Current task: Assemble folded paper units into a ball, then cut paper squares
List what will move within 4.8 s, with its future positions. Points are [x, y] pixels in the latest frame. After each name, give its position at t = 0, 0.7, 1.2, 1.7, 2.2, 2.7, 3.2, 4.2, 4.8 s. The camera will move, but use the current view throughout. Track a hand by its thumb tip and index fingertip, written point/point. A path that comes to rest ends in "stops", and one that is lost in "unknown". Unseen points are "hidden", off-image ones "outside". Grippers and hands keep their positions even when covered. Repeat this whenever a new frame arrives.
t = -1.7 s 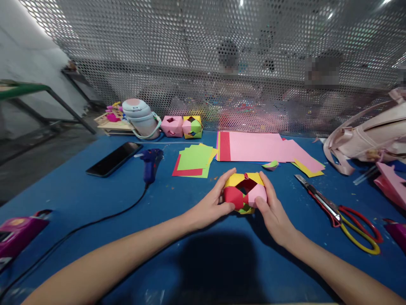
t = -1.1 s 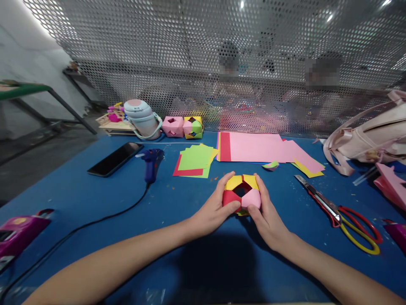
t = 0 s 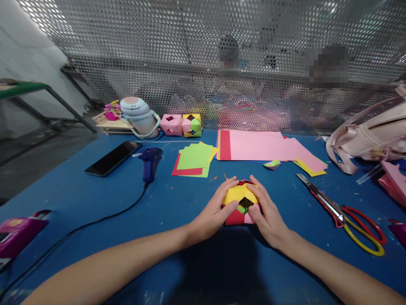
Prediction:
multicolored origami ball: [240, 203] [241, 196] [240, 198] [243, 199] [239, 196] [235, 196] [239, 186] [237, 189] [238, 192]
left hand: [238, 201]/[239, 182] [239, 197]/[233, 172] [235, 191]/[234, 175] [238, 215]/[239, 177] [227, 177]/[234, 170] [222, 168]/[234, 177] [220, 162]/[228, 162] [232, 183]/[237, 172] [235, 185]/[236, 176]
right hand: [249, 208]/[245, 186] [249, 206]/[248, 177] [250, 203]/[248, 177] [252, 224]/[254, 175] [258, 191]/[251, 169] [252, 197]/[247, 176] [252, 188]/[254, 174] [246, 200]/[244, 179] [243, 203]/[246, 178]

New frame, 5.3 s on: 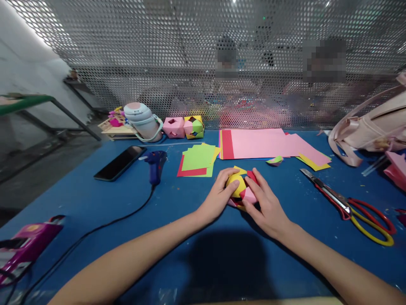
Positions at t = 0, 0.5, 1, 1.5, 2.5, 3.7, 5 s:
multicolored origami ball: [242, 188] [240, 188] [240, 188] [240, 188] [243, 193] [243, 195] [242, 196]
right hand: [245, 200]/[244, 176] [245, 200]/[242, 178] [245, 199]/[242, 179] [246, 197]/[243, 178] [257, 189]/[255, 171] [259, 187]/[254, 173] [252, 189]/[250, 170]

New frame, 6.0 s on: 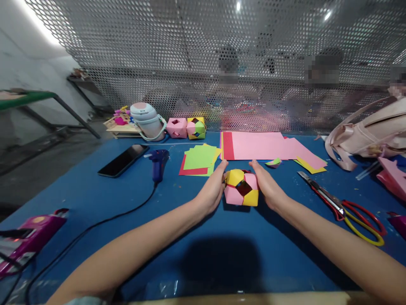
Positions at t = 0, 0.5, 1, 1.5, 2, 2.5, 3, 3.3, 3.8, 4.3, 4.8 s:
multicolored origami ball: [242, 187] [238, 179] [236, 179] [237, 178] [235, 177] [233, 169] [235, 177] [234, 180] [237, 181] [238, 184] [238, 184]
left hand: [225, 161]/[233, 163] [231, 167]/[232, 162] [226, 163]/[232, 163] [232, 169]/[234, 162] [228, 160]/[231, 158] [218, 144]/[227, 148] [225, 158]/[232, 157] [226, 161]/[231, 163] [229, 161]/[233, 157] [232, 172]/[235, 164] [231, 170]/[236, 165]
right hand: [251, 160]/[245, 162] [248, 172]/[246, 160] [245, 169]/[244, 159] [248, 175]/[245, 160] [245, 168]/[244, 157] [238, 166]/[240, 153] [244, 170]/[244, 152] [243, 172]/[241, 157] [251, 162]/[243, 155] [250, 169]/[242, 161] [250, 168]/[240, 162]

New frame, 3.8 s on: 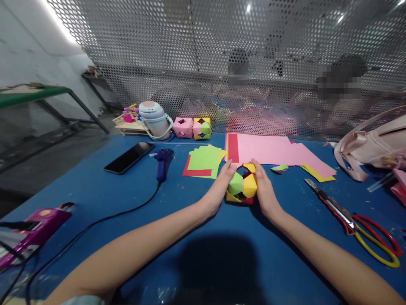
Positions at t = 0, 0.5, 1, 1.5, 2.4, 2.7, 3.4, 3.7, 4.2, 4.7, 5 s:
multicolored origami ball: [242, 185] [243, 188] [243, 189] [241, 185] [238, 181] [241, 178] [238, 184] [237, 194] [236, 188] [238, 191] [239, 191]
left hand: [234, 164]/[239, 160] [237, 175]/[240, 168] [236, 173]/[241, 169] [232, 168]/[236, 163] [229, 163]/[237, 166] [238, 170]/[230, 157] unknown
right hand: [257, 167]/[249, 159] [257, 174]/[247, 165] [256, 173]/[246, 165] [255, 170]/[247, 163] [243, 181]/[245, 159] [250, 174]/[251, 158] [257, 170]/[250, 160] [248, 176]/[247, 165] [254, 182]/[252, 164] [235, 198]/[245, 171] [239, 193]/[243, 173]

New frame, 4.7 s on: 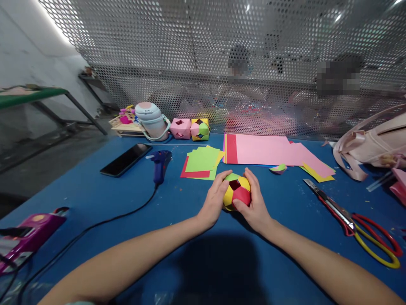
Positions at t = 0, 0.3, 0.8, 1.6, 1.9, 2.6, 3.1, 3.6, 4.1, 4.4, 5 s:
multicolored origami ball: [237, 192] [238, 192] [238, 193] [238, 194] [239, 193] [234, 139] [221, 134] [220, 131] stops
left hand: [227, 180]/[233, 173] [230, 180]/[233, 173] [234, 184]/[234, 171] [231, 220]/[244, 184] [231, 218]/[241, 174] [227, 152]/[224, 129] [218, 139]/[215, 132] unknown
right hand: [234, 200]/[244, 172] [237, 195]/[242, 174] [238, 200]/[243, 173] [246, 219]/[238, 189] [247, 218]/[250, 172] [234, 154]/[244, 127] [228, 139]/[230, 133] [224, 135]/[226, 132] [223, 134]/[225, 131] [225, 142]/[226, 138] [212, 147]/[212, 144]

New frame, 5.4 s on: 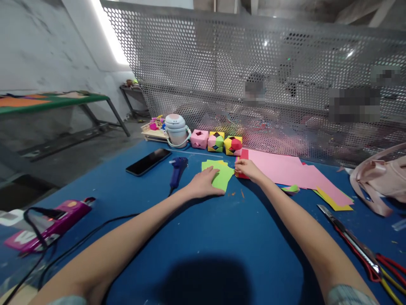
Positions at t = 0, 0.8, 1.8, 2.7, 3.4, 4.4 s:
small green and pink folded paper unit: [291, 189] [291, 189] [252, 185] [221, 159] stops
left hand: [222, 192]/[220, 174] [215, 179]/[217, 183] [245, 208]/[249, 212] [244, 214]/[250, 217] [239, 173]/[239, 172] [243, 169]/[242, 172]
right hand: [232, 163]/[231, 161] [309, 180]/[299, 173] [255, 193]/[254, 195] [270, 188]/[269, 180] [278, 177]/[277, 178] [279, 175]/[276, 171]

